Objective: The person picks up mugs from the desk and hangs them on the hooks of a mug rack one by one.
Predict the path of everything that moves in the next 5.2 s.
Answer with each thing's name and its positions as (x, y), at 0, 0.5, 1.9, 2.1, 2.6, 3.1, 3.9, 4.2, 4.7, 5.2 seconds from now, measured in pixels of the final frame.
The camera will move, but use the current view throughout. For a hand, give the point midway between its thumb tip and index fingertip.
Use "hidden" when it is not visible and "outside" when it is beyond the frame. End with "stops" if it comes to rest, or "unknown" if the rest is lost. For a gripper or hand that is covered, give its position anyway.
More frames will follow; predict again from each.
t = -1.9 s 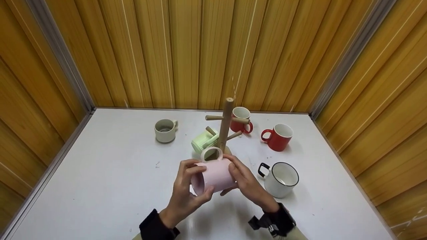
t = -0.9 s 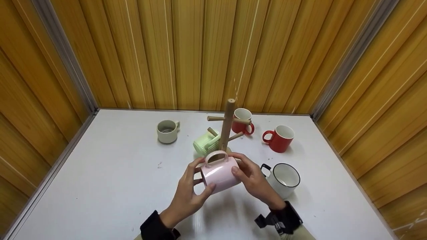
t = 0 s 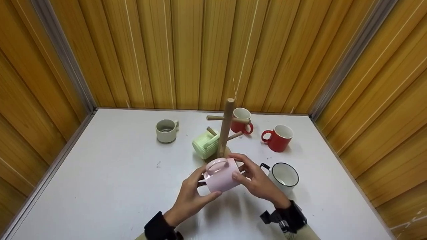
pink mug: (222, 176) (224, 175) (225, 169) (225, 170) (227, 168) (227, 166) (225, 163) stops
left hand: (221, 180) (223, 180) (224, 173) (224, 174) (225, 172) (222, 169) (219, 168) stops
right hand: (233, 167) (235, 167) (237, 161) (236, 161) (236, 159) stops

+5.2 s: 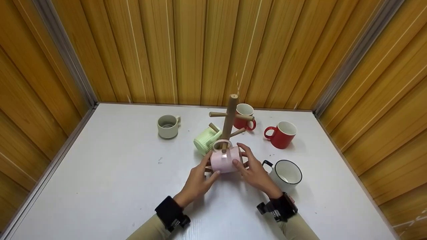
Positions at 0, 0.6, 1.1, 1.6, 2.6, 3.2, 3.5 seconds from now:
left hand: (219, 163) (220, 162) (219, 162) (219, 162) (225, 143) (226, 139) (226, 139)
right hand: (238, 154) (237, 156) (236, 158) (236, 158) (239, 156) (242, 148) (244, 142)

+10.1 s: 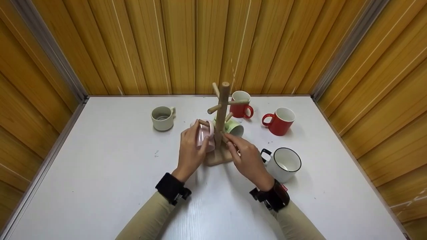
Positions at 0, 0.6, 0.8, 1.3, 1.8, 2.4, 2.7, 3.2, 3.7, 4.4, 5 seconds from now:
white ribbed mug with black handle: (284, 165) (284, 165) (284, 165) (284, 165) (284, 165) (277, 167) (276, 167) (276, 166) (275, 166) (272, 164) (265, 162)
left hand: (206, 131) (208, 132) (208, 133) (205, 135) (203, 137) (203, 139) (203, 140) (205, 141) (205, 141) (206, 143) (211, 147)
right hand: (230, 141) (235, 143) (241, 144) (261, 148) (274, 155) (276, 158) (276, 158) (275, 158) (276, 159) (275, 157) (271, 154)

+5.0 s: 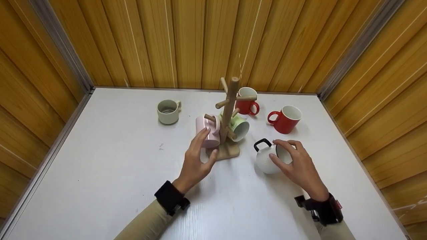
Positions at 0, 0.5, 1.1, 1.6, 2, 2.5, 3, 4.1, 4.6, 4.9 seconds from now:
white ribbed mug with black handle: (273, 159) (265, 159) (251, 161) (243, 162) (238, 163) (236, 162) (235, 160) stops
left hand: (216, 142) (223, 149) (236, 161) (238, 162) (236, 163) (235, 165) (233, 165) (229, 161) stops
right hand: (276, 151) (271, 151) (260, 153) (254, 153) (250, 153) (249, 152) (248, 156) (245, 158) stops

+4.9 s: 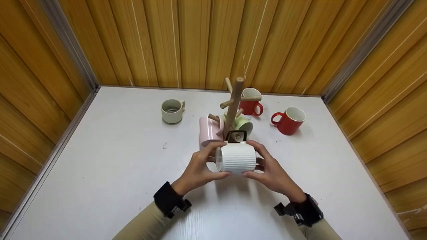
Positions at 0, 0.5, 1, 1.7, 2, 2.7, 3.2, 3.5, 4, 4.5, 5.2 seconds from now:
white ribbed mug with black handle: (236, 157) (235, 156) (233, 156) (232, 154) (232, 154) (230, 152) stops
left hand: (232, 162) (231, 161) (230, 160) (229, 158) (229, 157) (227, 157) (226, 156) stops
right hand: (248, 160) (246, 159) (245, 158) (243, 157) (243, 156) (241, 153) stops

